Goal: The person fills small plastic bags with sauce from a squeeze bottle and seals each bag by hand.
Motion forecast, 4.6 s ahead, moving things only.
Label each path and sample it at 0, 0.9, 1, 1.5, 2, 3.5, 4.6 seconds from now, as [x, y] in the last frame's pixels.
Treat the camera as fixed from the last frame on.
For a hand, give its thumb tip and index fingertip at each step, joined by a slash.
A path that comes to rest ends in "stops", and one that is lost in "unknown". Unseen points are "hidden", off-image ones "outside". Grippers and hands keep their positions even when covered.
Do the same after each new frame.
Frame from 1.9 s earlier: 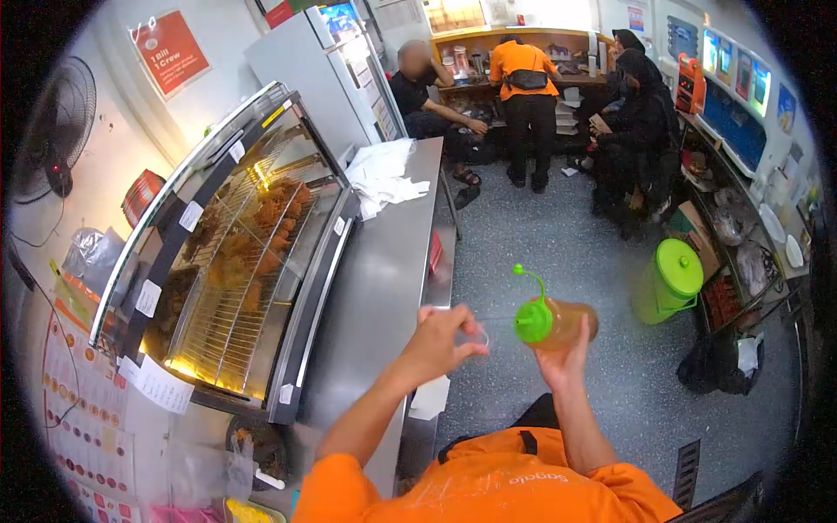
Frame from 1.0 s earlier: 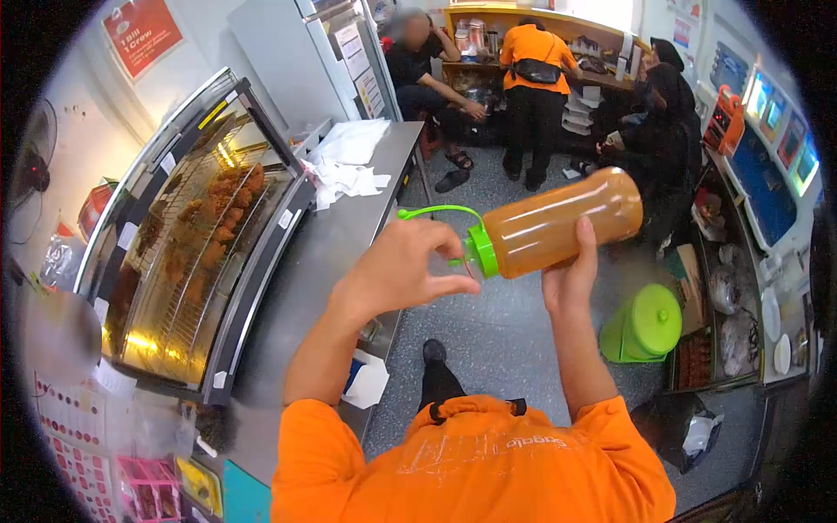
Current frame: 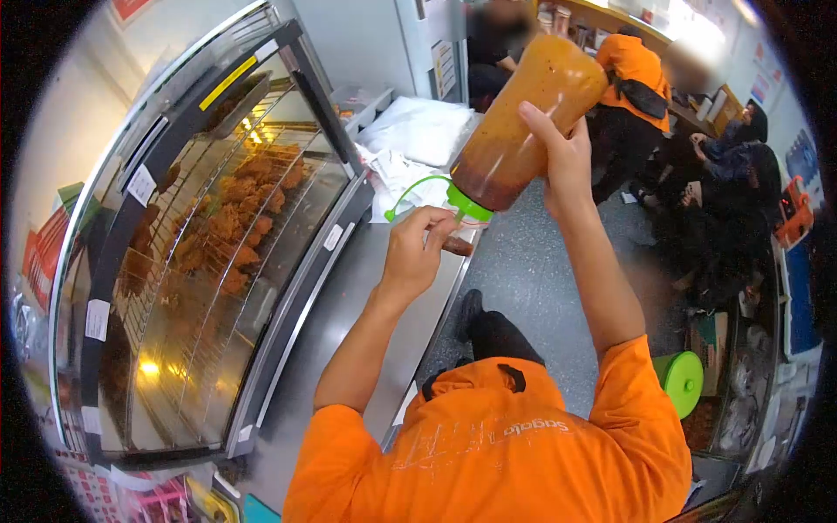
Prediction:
sauce squeeze bottle with green cap: [526, 127] [401, 261] stops
small clear plastic bag: [458, 239] [326, 339] [346, 347] [426, 344] [552, 368] [535, 216] [568, 347]
left hand: [451, 224]/[450, 222] [307, 341]/[308, 340] [328, 348]/[328, 344] [409, 346]/[409, 346] [555, 370]/[551, 367] [536, 220]/[523, 220] [577, 349]/[561, 345]
right hand: [525, 108]/[545, 93] [395, 305]/[387, 306] [378, 330]/[371, 319] [434, 333]/[430, 335] [555, 361]/[552, 361] [542, 216]/[542, 215] [573, 341]/[566, 341]

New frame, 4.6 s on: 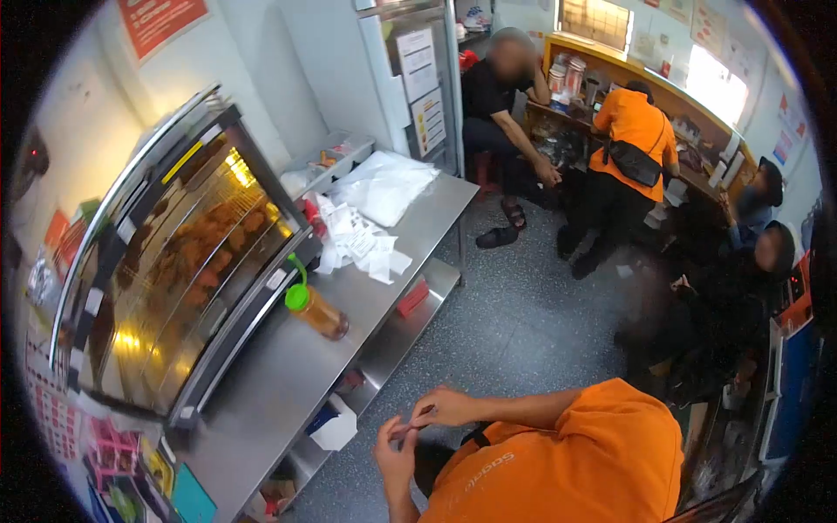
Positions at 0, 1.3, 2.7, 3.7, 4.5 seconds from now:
small clear plastic bag: [409, 426] outside hidden hidden hidden
left hand: [414, 431]/[401, 422] outside [118, 488]/[116, 484] [97, 450]/[90, 434] [93, 438]/[90, 433]
right hand: [417, 423]/[416, 420] outside outside outside outside

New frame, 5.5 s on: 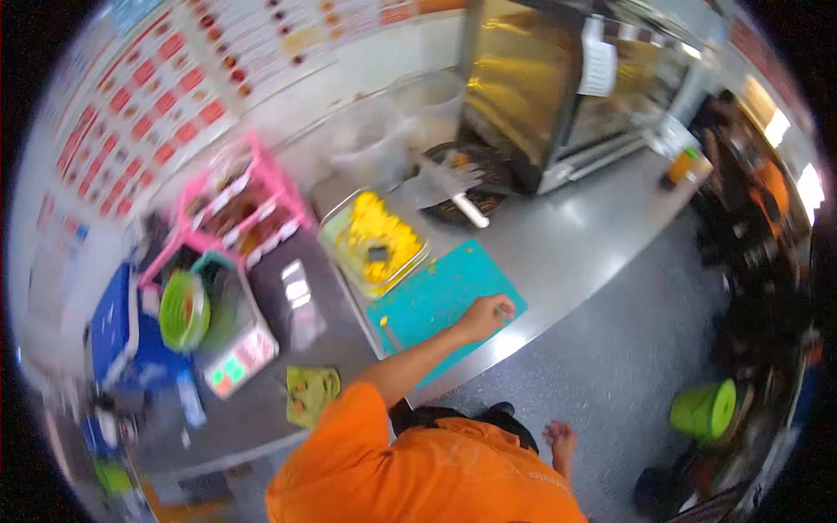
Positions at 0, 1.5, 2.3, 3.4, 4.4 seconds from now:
small clear plastic bag: hidden hidden [690, 344] [702, 195] [692, 191]
left hand: [504, 313]/[508, 312] [417, 271]/[416, 262] [692, 344]/[689, 343] [704, 200]/[700, 203] [697, 200]/[694, 185]
right hand: [552, 424]/[548, 425] [563, 385]/[564, 379] [707, 345]/[715, 337] [709, 201]/[709, 200] [694, 192]/[690, 198]

